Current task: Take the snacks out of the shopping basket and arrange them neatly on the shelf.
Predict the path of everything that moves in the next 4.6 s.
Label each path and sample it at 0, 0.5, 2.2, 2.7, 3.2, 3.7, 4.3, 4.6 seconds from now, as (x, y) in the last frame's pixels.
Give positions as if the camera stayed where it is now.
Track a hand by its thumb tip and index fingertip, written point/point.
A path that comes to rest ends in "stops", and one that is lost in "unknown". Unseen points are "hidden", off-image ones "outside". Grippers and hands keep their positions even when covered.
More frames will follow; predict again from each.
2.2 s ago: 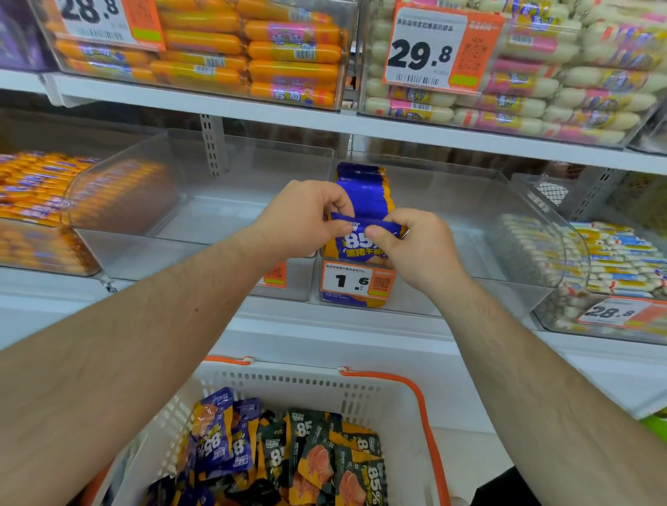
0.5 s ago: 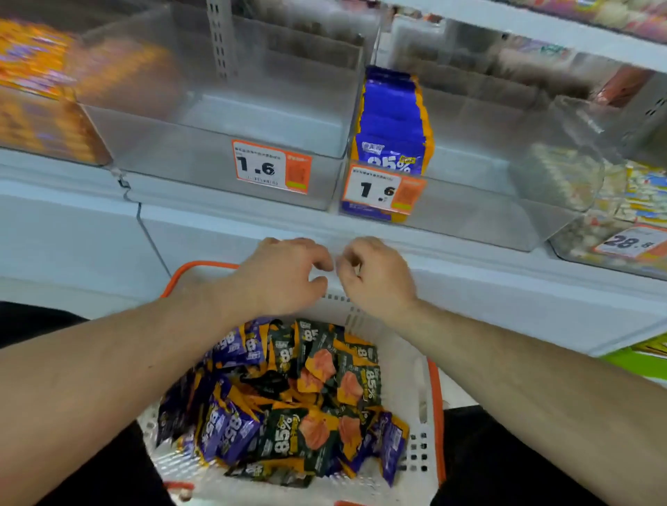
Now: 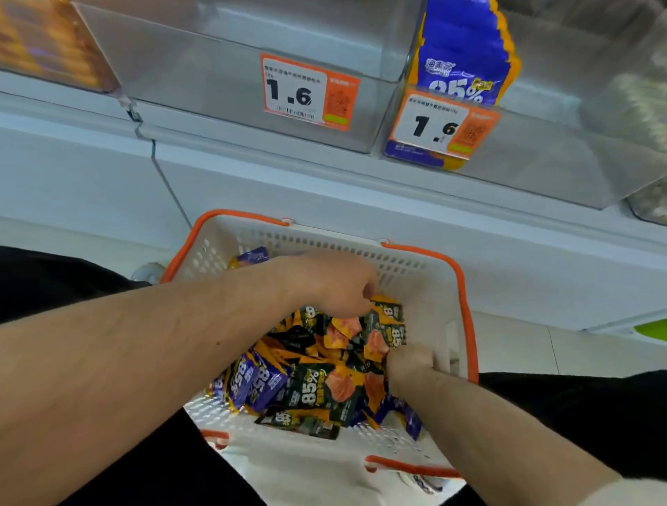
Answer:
purple 85% snack packet: (417, 383) (402, 361) (561, 21) (525, 10) (516, 19) (513, 26) (522, 16) (522, 16)
left hand: (371, 302)/(360, 302) (364, 291)/(357, 291) outside/(432, 17) outside/(426, 15) outside/(425, 7) outside/(423, 3) outside (375, 130)/(386, 128)

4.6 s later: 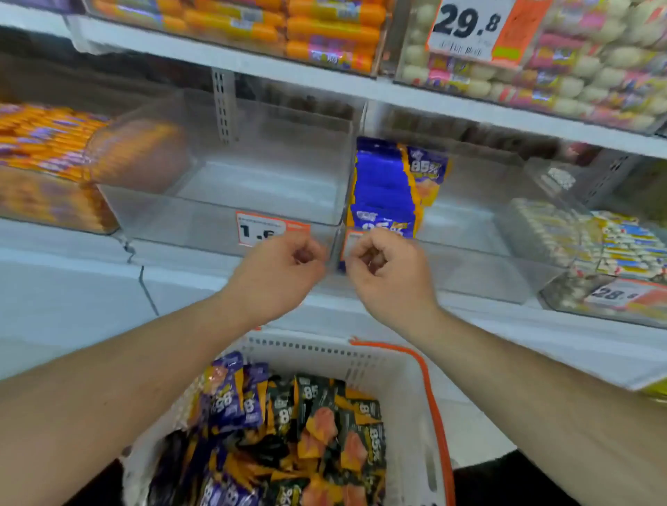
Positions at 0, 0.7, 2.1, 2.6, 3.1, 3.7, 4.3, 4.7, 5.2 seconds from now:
purple 85% snack packet: hidden hidden (408, 270) (469, 182) (429, 173) stops
left hand: (321, 262)/(328, 263) (294, 380)/(274, 381) (394, 269)/(391, 276) (385, 164)/(372, 161) (382, 165)/(368, 164) (383, 166)/(362, 162) (379, 166)/(363, 161) stops
right hand: (354, 258)/(351, 261) (252, 482)/(264, 479) (422, 264)/(421, 265) (478, 183)/(490, 183) (432, 177)/(440, 175) (426, 171)/(434, 182) (429, 169)/(435, 181) (429, 171)/(437, 180) (441, 161)/(445, 170)

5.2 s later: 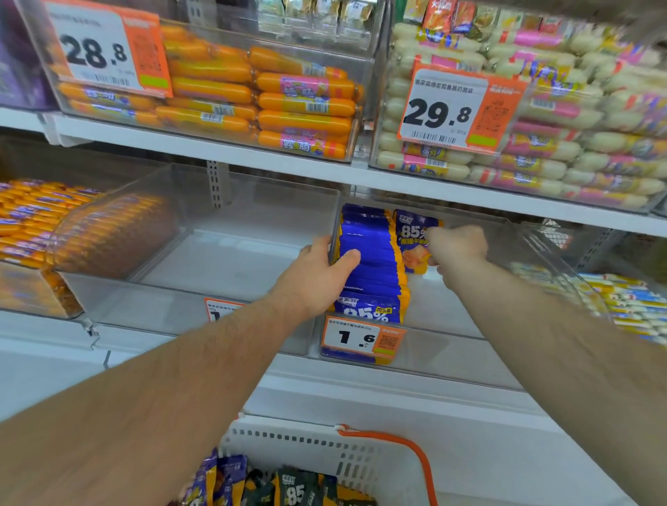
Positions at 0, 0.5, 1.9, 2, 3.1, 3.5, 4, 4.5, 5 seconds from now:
purple 85% snack packet: hidden hidden (294, 439) (309, 414) (442, 251) (414, 245) (416, 243) (411, 240) (411, 240)
left hand: (358, 243)/(341, 235) (242, 375)/(253, 361) (261, 445)/(253, 438) (273, 425)/(268, 424) (358, 258)/(334, 246) (359, 258)/(336, 244) (360, 260)/(336, 245) (361, 262)/(339, 240) (254, 364)/(262, 336)
right hand: (428, 232)/(433, 242) (284, 311)/(282, 324) (307, 389)/(311, 395) (324, 367)/(336, 372) (456, 246)/(458, 249) (421, 241)/(423, 248) (405, 256)/(420, 251) (425, 253)/(422, 256) (293, 290)/(286, 298)

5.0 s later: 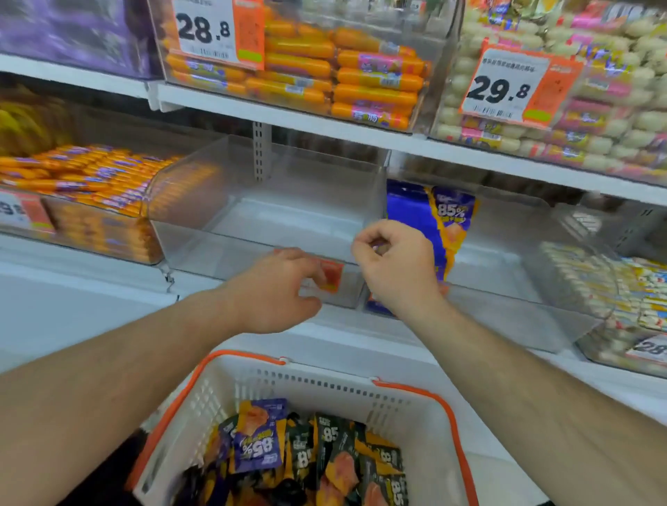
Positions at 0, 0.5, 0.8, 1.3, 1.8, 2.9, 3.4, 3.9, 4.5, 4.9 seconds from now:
purple 85% snack packet: (258, 435) (269, 437) (269, 435) (267, 434) (307, 413) (496, 252) (462, 228) (451, 223) (457, 218) (457, 218)
left hand: (324, 302)/(325, 283) (285, 352)/(286, 338) (288, 352)/(285, 344) (290, 362)/(287, 354) (298, 377)/(303, 348) (423, 213)/(398, 187) (415, 229)/(390, 207) (414, 230)/(390, 207) (417, 232)/(389, 209) (367, 241)/(373, 238)
right hand: (357, 243)/(354, 247) (276, 443)/(290, 450) (286, 454)/(289, 453) (268, 452)/(272, 454) (312, 396)/(315, 394) (529, 247)/(537, 249) (477, 219)/(479, 222) (461, 220)/(467, 225) (485, 221)/(490, 221) (407, 228)/(404, 234)

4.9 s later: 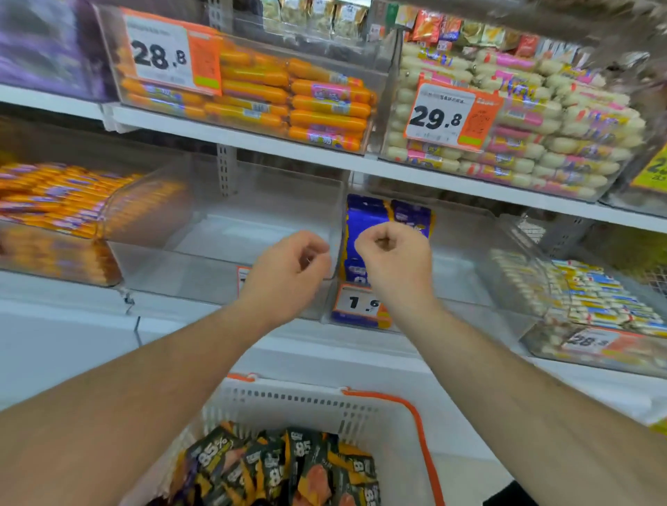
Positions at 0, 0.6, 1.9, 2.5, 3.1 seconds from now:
purple 85% snack packet: hidden hidden (366, 343) (454, 245) (412, 235)
left hand: (325, 256)/(330, 253) (238, 385)/(242, 376) (350, 349)/(355, 337) (374, 233)/(355, 218) (375, 234)/(355, 224)
right hand: (363, 242)/(359, 248) outside (390, 328)/(390, 327) (469, 243)/(475, 244) (416, 235)/(419, 241)

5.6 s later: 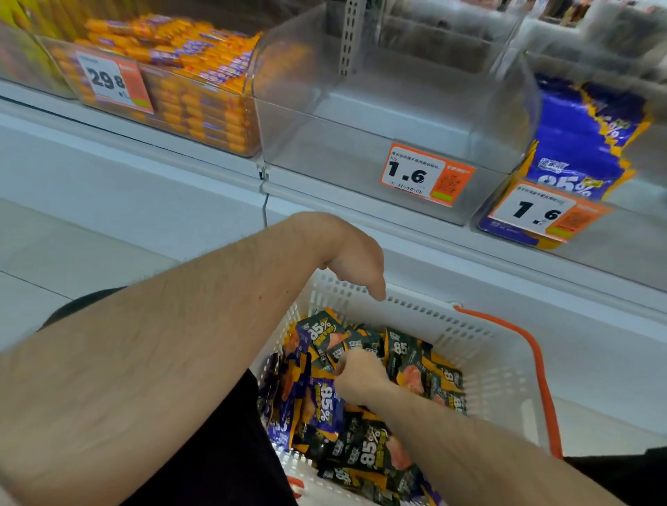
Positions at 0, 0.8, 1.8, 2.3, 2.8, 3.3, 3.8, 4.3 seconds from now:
purple 85% snack packet: (324, 402) (532, 276) (621, 146) (594, 142) (620, 130) (620, 130) hidden hidden
purple 85% snack packet: hidden hidden hidden hidden hidden hidden (296, 352) (312, 337)
left hand: (381, 296)/(372, 276) (498, 273)/(506, 265) (573, 126)/(533, 113) (574, 130)/(533, 112) (585, 117)/(545, 108) (387, 229)/(393, 222) (365, 255)/(352, 253) (369, 253)/(357, 248)
right hand: (346, 381)/(338, 377) (588, 231)/(582, 226) (623, 150)/(639, 157) (590, 145)/(607, 154) (659, 107)/(654, 115) (410, 205)/(412, 214) (306, 349)/(320, 355) (333, 322)/(329, 329)

